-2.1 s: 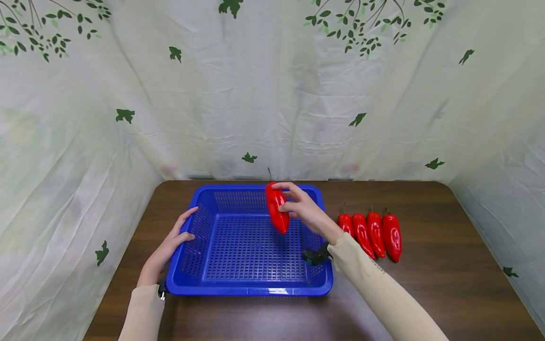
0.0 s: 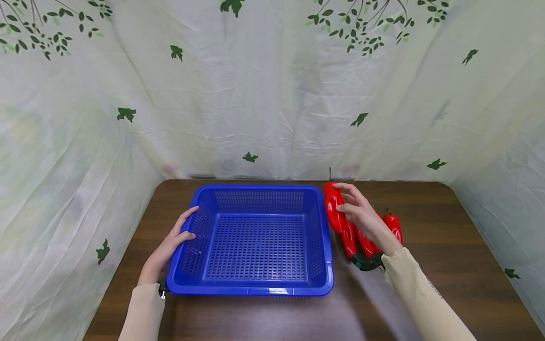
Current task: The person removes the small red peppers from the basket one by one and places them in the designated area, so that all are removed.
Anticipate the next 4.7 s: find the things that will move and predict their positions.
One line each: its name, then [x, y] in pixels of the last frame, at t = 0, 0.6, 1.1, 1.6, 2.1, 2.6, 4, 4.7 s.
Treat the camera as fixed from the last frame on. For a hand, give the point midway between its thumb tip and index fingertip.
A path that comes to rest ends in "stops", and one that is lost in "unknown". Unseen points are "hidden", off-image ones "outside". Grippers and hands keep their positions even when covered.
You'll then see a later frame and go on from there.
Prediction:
red pepper: [335, 207] [348, 210] [361, 213] [376, 215] [388, 217] [401, 220] [413, 236] [410, 239]
right hand: [328, 195] [341, 197] [355, 200] [371, 202] [384, 204] [398, 207] [405, 222] [401, 225]

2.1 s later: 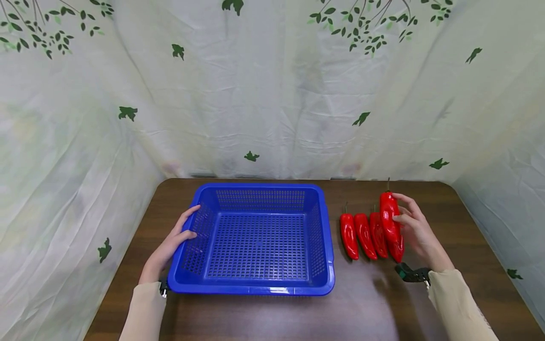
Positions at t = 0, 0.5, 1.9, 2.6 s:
red pepper: [390, 217] [403, 220] [415, 236] [412, 239]
right hand: [386, 204] [400, 207] [407, 222] [403, 225]

